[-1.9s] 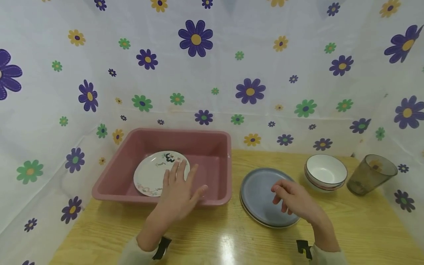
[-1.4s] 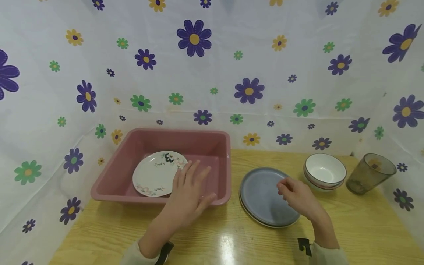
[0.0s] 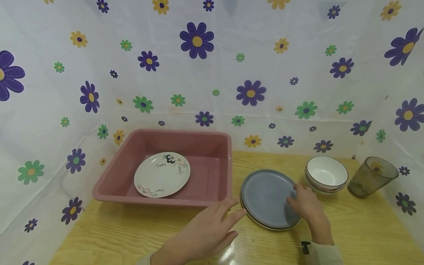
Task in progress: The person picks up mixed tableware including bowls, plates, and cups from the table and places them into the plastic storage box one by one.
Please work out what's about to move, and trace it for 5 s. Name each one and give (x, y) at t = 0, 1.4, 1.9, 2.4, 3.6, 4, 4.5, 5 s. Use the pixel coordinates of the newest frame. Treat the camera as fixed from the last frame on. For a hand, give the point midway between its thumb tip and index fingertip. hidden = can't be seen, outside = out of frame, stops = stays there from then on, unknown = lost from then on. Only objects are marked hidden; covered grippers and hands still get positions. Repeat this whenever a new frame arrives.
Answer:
right hand: (280, 188) (290, 189) unknown

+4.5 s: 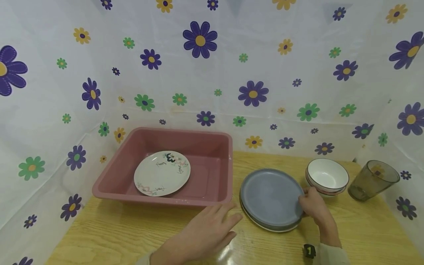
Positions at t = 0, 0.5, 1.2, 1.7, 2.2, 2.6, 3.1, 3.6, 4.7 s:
blue-gray round plate: (272, 197) (272, 197) (272, 197) (272, 197) (272, 197) (272, 196) (273, 192) (277, 188) (280, 183)
left hand: (231, 220) (230, 218) (229, 219) (228, 219) (228, 218) (227, 217) (227, 217) (227, 216) (224, 210)
right hand: (289, 191) (287, 188) (286, 187) (287, 188) (287, 187) (287, 187) (289, 184) (292, 180) (296, 175)

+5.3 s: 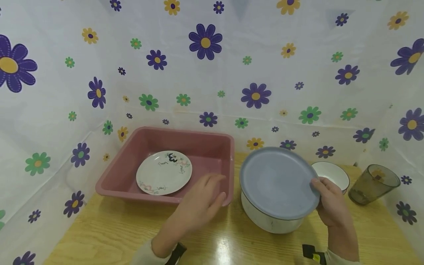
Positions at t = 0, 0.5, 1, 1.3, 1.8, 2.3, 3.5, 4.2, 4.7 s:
blue-gray round plate: (280, 183) (277, 183) (274, 184) (271, 187) (266, 192) (260, 198) (258, 201) stops
left hand: (218, 182) (214, 173) (215, 172) (217, 170) (214, 167) (214, 168) stops
right hand: (297, 176) (295, 175) (293, 176) (292, 177) (286, 178) (281, 180) (279, 181) (279, 178) (279, 177)

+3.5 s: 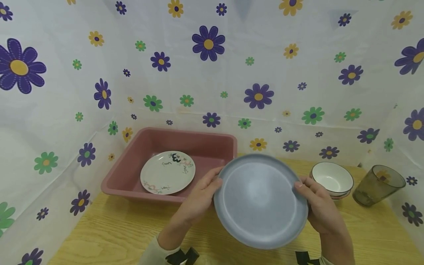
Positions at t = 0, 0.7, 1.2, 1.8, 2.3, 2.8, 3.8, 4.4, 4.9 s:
blue-gray round plate: (260, 201) (261, 200) (259, 200) (258, 199) (254, 194) (251, 192) (242, 184) (231, 176) (216, 164)
left hand: (218, 170) (217, 170) (215, 170) (214, 169) (210, 166) (208, 166) (200, 161) (190, 157) (175, 151)

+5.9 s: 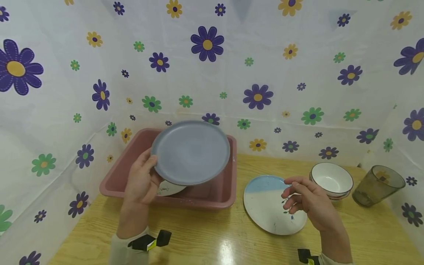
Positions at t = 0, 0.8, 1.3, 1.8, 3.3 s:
blue-gray round plate: (190, 153) (180, 152) (177, 153) (176, 154) (168, 155)
left hand: (154, 148) (148, 150) (146, 150) (147, 152) (139, 152)

